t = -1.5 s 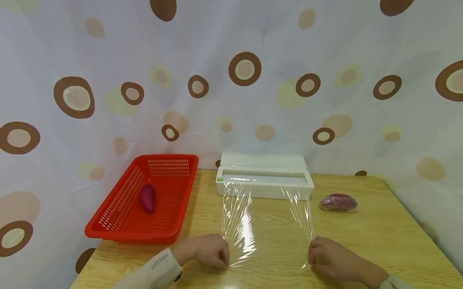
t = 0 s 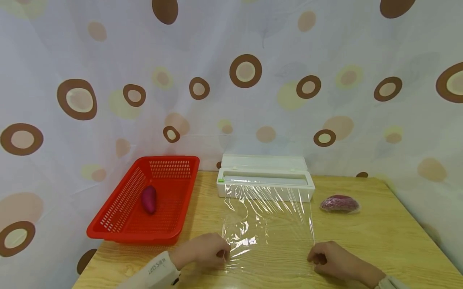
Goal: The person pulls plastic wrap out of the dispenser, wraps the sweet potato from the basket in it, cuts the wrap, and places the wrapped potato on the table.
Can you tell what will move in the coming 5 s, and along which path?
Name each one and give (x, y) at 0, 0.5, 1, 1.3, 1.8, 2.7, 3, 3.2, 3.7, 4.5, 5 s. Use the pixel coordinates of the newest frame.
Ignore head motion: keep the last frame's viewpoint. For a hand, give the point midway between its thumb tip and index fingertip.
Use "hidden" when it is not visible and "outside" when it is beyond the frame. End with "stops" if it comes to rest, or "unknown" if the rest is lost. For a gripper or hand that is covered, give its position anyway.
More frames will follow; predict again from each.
purple sweet potato: (149, 199) (149, 199) (149, 199) (149, 199) (149, 199) (156, 197) (158, 197) (163, 193) (169, 177) (209, 189) (242, 218)
left hand: (230, 255) (219, 197) (191, 175) (180, 178) (169, 187) (169, 194) (173, 192) (176, 189) (184, 172) (223, 186) (253, 214)

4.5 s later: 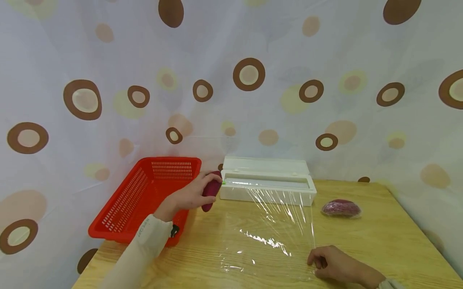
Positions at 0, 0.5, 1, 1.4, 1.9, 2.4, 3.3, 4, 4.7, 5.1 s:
purple sweet potato: (211, 191) (244, 220) (269, 249) (274, 255) (272, 255) (270, 252) (270, 249) (271, 246) (268, 244) (268, 240)
sheet of clear plastic wrap: (268, 231) (268, 231) (270, 225) (270, 226) (270, 225) (269, 224) (268, 219) (269, 217) stops
left hand: (225, 188) (255, 217) (275, 244) (278, 250) (277, 250) (273, 252) (271, 246) (270, 241) (270, 235) (265, 233)
right hand: (313, 264) (313, 264) (313, 264) (313, 264) (309, 264) (305, 267) (297, 244) (292, 238) (283, 242) (283, 236)

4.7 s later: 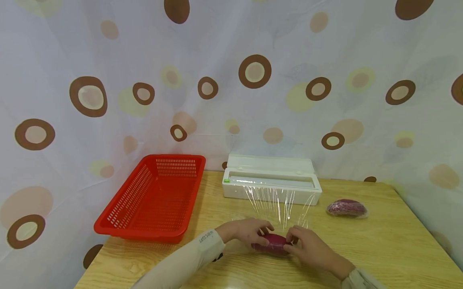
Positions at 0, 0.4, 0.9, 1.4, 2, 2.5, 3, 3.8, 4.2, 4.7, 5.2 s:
purple sweet potato: (273, 244) (274, 240) (273, 237) (273, 234) (273, 227) (273, 224) (273, 220) (273, 213) (273, 211) (272, 205) (273, 202)
sheet of clear plastic wrap: (273, 214) (274, 214) (273, 212) (273, 211) (273, 208) (273, 206) (273, 204) (273, 202) (272, 200) (272, 198) (272, 196)
left hand: (275, 234) (270, 232) (269, 229) (268, 226) (268, 225) (266, 220) (267, 216) (271, 212) (271, 209) (271, 203) (270, 200)
right hand: (288, 241) (288, 236) (286, 230) (285, 223) (282, 225) (282, 216) (281, 217) (282, 208) (281, 207) (280, 202) (279, 199)

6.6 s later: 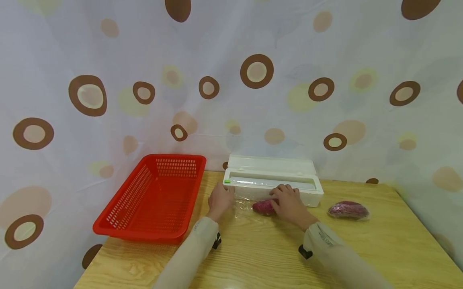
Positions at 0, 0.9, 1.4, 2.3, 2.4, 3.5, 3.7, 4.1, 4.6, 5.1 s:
sheet of clear plastic wrap: (260, 202) (243, 207) (241, 207) (242, 206) (242, 206) (252, 205) (257, 204) (257, 204) (267, 204) (269, 204)
green slide cutter: (227, 181) (227, 181) (227, 181) (229, 181) (229, 181) (241, 183) (247, 183) (247, 183) (274, 185) (319, 189)
right hand: (273, 196) (238, 176) (233, 178) (236, 179) (236, 179) (246, 181) (251, 182) (252, 182) (277, 185) (321, 189)

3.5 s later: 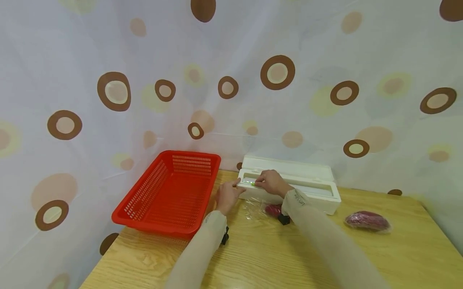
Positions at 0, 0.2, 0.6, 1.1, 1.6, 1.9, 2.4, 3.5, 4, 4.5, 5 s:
purple sweet potato: (275, 211) (275, 211) (275, 211) (275, 211) (275, 211) (275, 211) (275, 211) (275, 211) (290, 212) stops
sheet of clear plastic wrap: (265, 208) (270, 207) (270, 207) (281, 208) stops
green slide cutter: (255, 185) (261, 185) (261, 184) (288, 189) (336, 196) stops
left hand: (248, 181) (250, 182) (252, 182) (251, 182) (252, 183) (252, 183) (253, 186) (263, 188) (282, 208) stops
right hand: (260, 183) (265, 184) (266, 184) (292, 188) (338, 197) (340, 196) (340, 195) (308, 204) (288, 212) (287, 205) (287, 206)

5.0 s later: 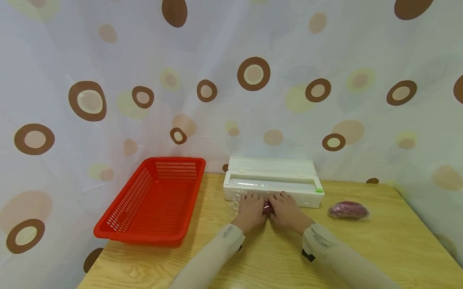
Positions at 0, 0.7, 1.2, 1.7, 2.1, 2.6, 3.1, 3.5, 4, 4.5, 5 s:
left hand: (268, 204) (265, 206) (263, 208) (265, 211) (264, 210) (263, 208) (260, 208) (259, 205) (258, 201) stops
right hand: (272, 204) (275, 206) (274, 209) (275, 211) (275, 211) (277, 210) (276, 207) (276, 204) (278, 201) (281, 199) (280, 195)

